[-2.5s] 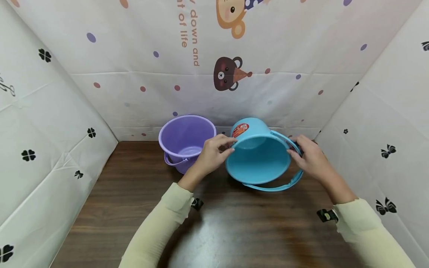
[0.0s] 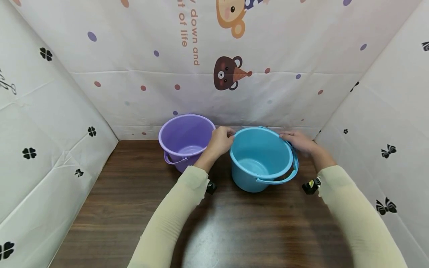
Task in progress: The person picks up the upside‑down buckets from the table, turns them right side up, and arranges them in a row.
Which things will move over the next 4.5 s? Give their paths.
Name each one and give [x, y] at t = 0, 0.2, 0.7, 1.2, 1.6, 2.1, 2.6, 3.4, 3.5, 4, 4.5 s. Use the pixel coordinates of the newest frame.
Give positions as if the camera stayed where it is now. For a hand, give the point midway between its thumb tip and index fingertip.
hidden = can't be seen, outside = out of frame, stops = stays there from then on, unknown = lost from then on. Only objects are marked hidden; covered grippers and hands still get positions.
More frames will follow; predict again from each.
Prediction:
blue plastic bucket: [261, 159] [261, 159] [261, 160] [260, 159] [260, 159] [259, 158] [259, 152] [258, 145] stops
left hand: [237, 134] [237, 134] [236, 134] [232, 132] [232, 143] [235, 148] [237, 142] [236, 135] stops
right hand: [281, 135] [281, 138] [281, 139] [290, 136] [296, 151] [293, 153] [292, 145] [290, 137] stops

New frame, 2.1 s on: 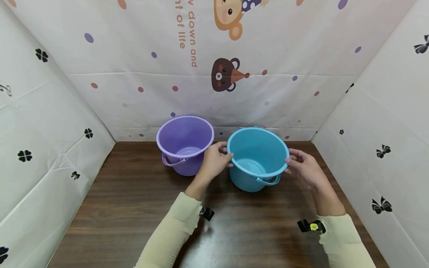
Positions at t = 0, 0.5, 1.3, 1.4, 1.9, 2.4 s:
blue plastic bucket: [257, 159] [257, 153] [255, 146] stops
left hand: [233, 149] [235, 143] [234, 136] stops
right hand: [290, 154] [289, 145] [287, 137] stops

